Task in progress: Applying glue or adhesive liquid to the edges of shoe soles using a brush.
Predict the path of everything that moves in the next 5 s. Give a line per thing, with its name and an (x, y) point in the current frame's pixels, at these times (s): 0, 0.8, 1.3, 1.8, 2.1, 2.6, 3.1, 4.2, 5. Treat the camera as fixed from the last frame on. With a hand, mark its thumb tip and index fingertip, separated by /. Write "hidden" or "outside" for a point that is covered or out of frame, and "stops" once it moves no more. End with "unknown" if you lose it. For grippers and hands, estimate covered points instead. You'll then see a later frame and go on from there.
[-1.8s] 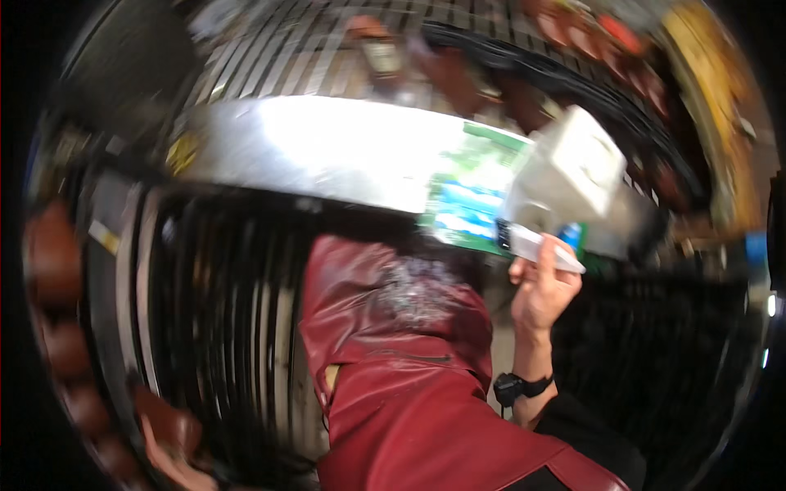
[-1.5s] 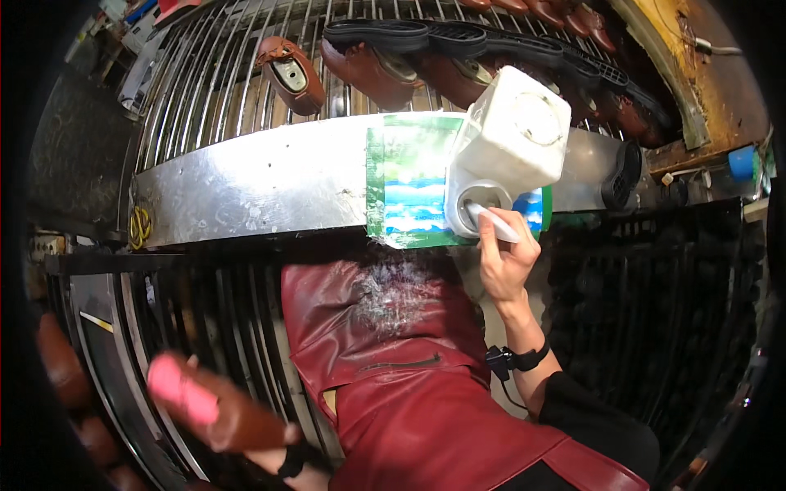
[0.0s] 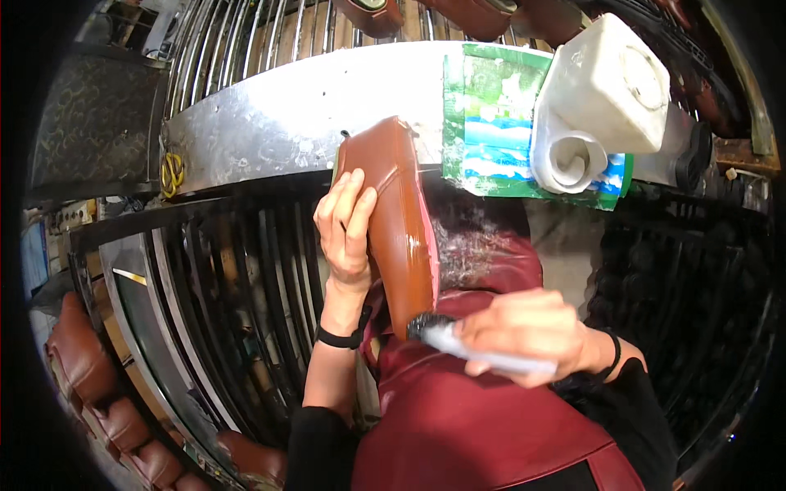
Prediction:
white-handled glue brush: (479, 346) (566, 243) (593, 171) (584, 171) (562, 223) (541, 293) (586, 262) (551, 130) (597, 163)
brown leather shoe: (393, 225) (406, 167) (353, 93) (439, 232) (439, 225) (419, 198) (408, 178) (307, 2) outside
brown leather shoe: (253, 457) (253, 457) (253, 457) (253, 457) (253, 457) (253, 457) (253, 457) hidden (240, 447)
left hand: (373, 208)/(372, 187) (392, 162)/(374, 93) (345, 150)/(318, 98) (405, 267)/(396, 210) (395, 247)/(403, 201) (368, 196)/(386, 175) (365, 176)/(388, 155) (308, 1)/(278, 10) (224, 450)/(219, 435)
right hand: (476, 359)/(476, 333) (564, 282)/(569, 237) (599, 170)/(593, 163) (615, 157)/(596, 162) (577, 210)/(568, 218) (528, 308)/(534, 291) (587, 285)/(578, 258) (579, 119)/(561, 121) (601, 155)/(594, 150)

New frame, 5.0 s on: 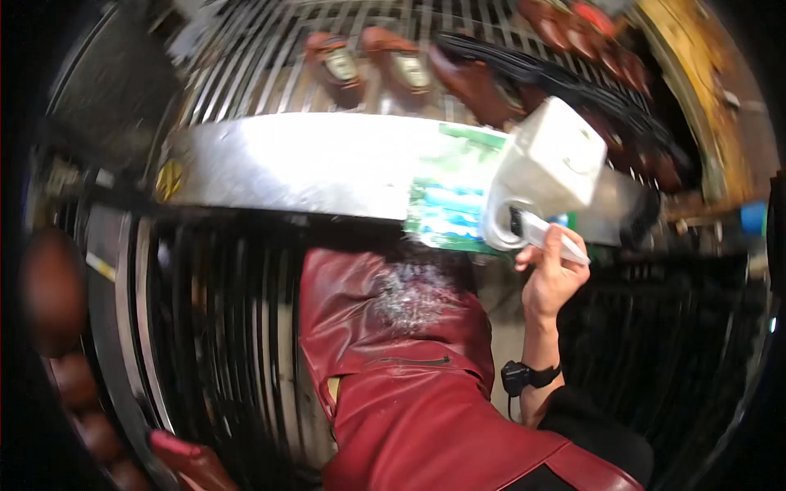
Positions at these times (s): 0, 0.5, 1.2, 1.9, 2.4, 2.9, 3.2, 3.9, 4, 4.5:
white-handled glue brush: (547, 234) (532, 245) (432, 195) (431, 374) (481, 338) (489, 218) (540, 240) (517, 236) (505, 267) (486, 318)
brown leather shoe: (190, 463) (333, 274) (368, 262) (379, 263) (388, 259) (385, 174) (355, 174) (401, 276) (398, 267) (389, 246)
left hand: (172, 463)/(168, 448) (316, 263)/(297, 247) (355, 271)/(358, 261) (361, 253)/(365, 238) (375, 250)/(369, 210) (374, 206)/(363, 143) (344, 224)/(323, 169) (380, 288)/(379, 246) (375, 278)/(379, 242) (362, 237)/(376, 224)
right hand: (550, 227)/(545, 224) (527, 237)/(526, 237) (433, 184)/(430, 189) (429, 384)/(429, 365) (466, 349)/(470, 324) (487, 240)/(486, 218) (546, 236)/(540, 233) (534, 228)/(522, 234) (513, 261)/(504, 267) (477, 327)/(481, 313)

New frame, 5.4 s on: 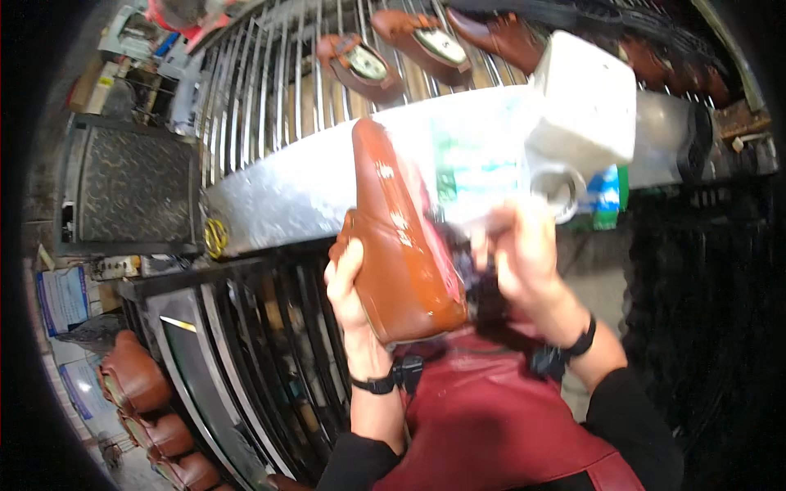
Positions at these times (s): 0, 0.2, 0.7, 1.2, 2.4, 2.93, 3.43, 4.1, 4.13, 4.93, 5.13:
white-handled glue brush: (473, 231) (510, 215) (533, 190) (527, 185) (447, 209) (471, 319) (492, 299) (499, 177) (506, 183) (528, 200) (512, 264)
brown leather shoe: (397, 242) (332, 163) (333, 86) stops
brown leather shoe: hidden hidden hidden outside (391, 237) (394, 258) (409, 259) (363, 154) (359, 151) (447, 252) (438, 249)
left hand: (353, 241)/(365, 216) (308, 152)/(283, 137) (319, 133)/(285, 140) outside (401, 273)/(395, 265) (399, 262)/(395, 249) (411, 245)/(392, 216) (389, 204)/(352, 153) (382, 204)/(347, 158) (406, 306)/(403, 258) (397, 291)/(406, 251)
right hand: (506, 197)/(491, 205) (535, 202)/(521, 210) (557, 177)/(544, 178) (554, 174)/(543, 166) (446, 199)/(447, 198) (464, 331)/(459, 322) (492, 304)/(483, 294) (500, 187)/(495, 171) (507, 189)/(503, 174) (544, 183)/(537, 190) (510, 261)/(508, 262)

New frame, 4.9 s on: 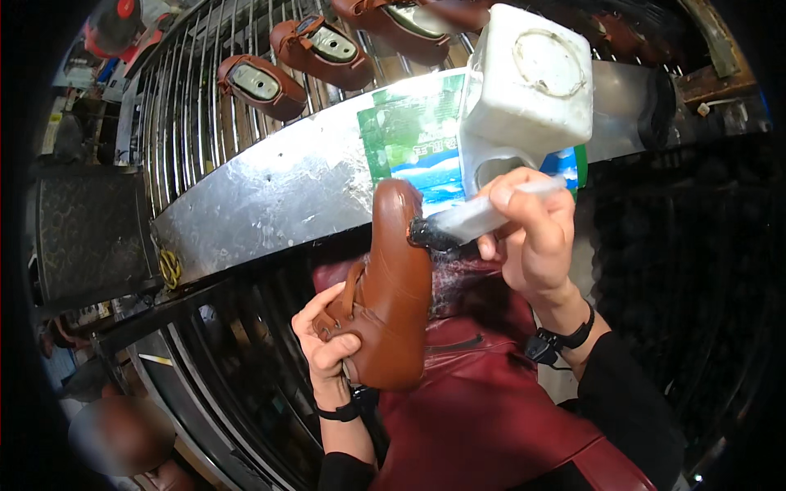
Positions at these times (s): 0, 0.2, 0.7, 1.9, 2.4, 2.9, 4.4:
white-handled glue brush: (481, 215) (466, 294) (455, 361) (463, 185) (495, 148) (487, 173) (353, 164)
brown leather shoe: (384, 295) (376, 284) (351, 267) (218, 110) (249, 89) stops
brown leather shoe: hidden hidden hidden hidden hidden outside (326, 284)
left hand: (355, 338)/(346, 280) (342, 325)/(349, 273) (301, 280)/(323, 250) (214, 88)/(196, 94) (249, 385)/(250, 385) outside (338, 284)/(328, 279)
right hand: (501, 193)/(491, 201) (463, 291)/(461, 291) (441, 367)/(443, 349) (491, 170)/(480, 183) (522, 138)/(503, 134) (509, 157)/(497, 153) (342, 164)/(349, 170)

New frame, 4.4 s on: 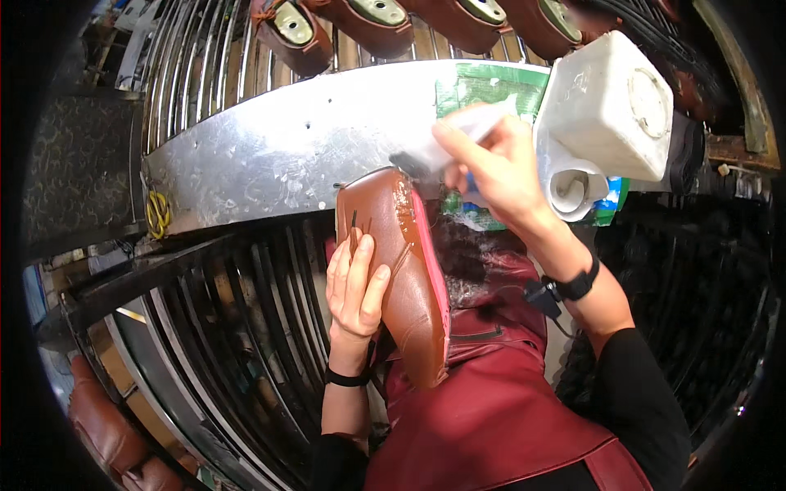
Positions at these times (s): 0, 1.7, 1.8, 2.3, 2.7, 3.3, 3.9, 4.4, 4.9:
white-handled glue brush: (452, 139) (545, 206) (587, 208) (579, 207) (559, 282) (554, 369) (567, 208) (550, 199) (529, 171)
brown leather shoe: (395, 273) (359, 124) (334, 142) (422, 265) (418, 257) (400, 224) (393, 208) (259, 81) (269, 34)
left hand: (385, 267)/(381, 262) (369, 197)/(336, 117) (351, 223)/(311, 145) (416, 314)/(392, 243) (403, 299)/(404, 232) (363, 241)/(391, 211) (420, 250)/(406, 215) (226, 69)/(208, 59) (216, 125)/(194, 132)
right hand: (441, 135)/(442, 143) (545, 208)/(541, 188) (591, 206)/(584, 200) (621, 192)/(601, 195) (569, 274)/(559, 278) (540, 376)/(548, 360) (577, 215)/(556, 187) (567, 190)/(550, 199) (560, 157)/(544, 162)

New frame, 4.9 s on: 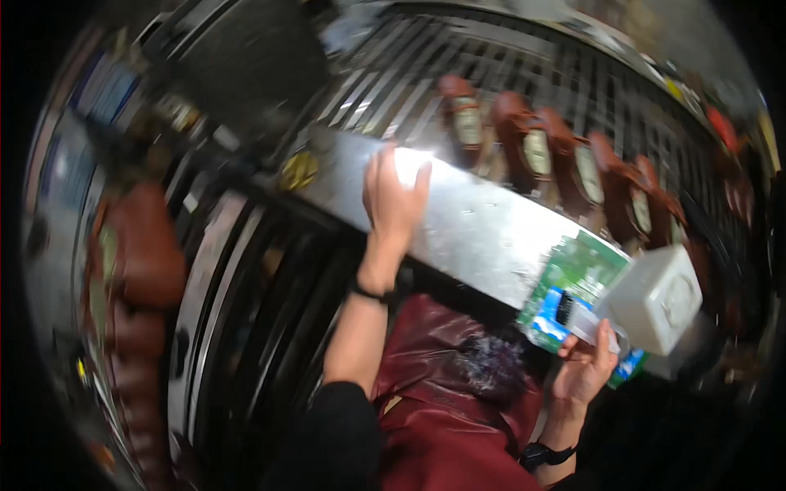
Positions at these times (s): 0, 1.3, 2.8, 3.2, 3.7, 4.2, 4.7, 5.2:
white-handled glue brush: (587, 323) (621, 357) (526, 400) (573, 378) (594, 392) (618, 349) (615, 354) (582, 382)
brown leather shoe: hidden (345, 301) (480, 323) (498, 327) (518, 302) (512, 214) (507, 341) (521, 338)
left hand: (420, 163)/(398, 152) (310, 332)/(317, 306) (474, 312)/(484, 300) (488, 310)/(504, 285) (508, 287)/(525, 239) (486, 268)/(485, 209) (480, 360)/(483, 312) (492, 344)/(503, 311)
right hand: (610, 322)/(598, 321) (620, 351)/(624, 350) (515, 405)/(522, 394) (567, 384)/(561, 378) (579, 404)/(593, 383) (623, 348)/(620, 343) (642, 355)/(628, 354) (591, 381)/(583, 383)

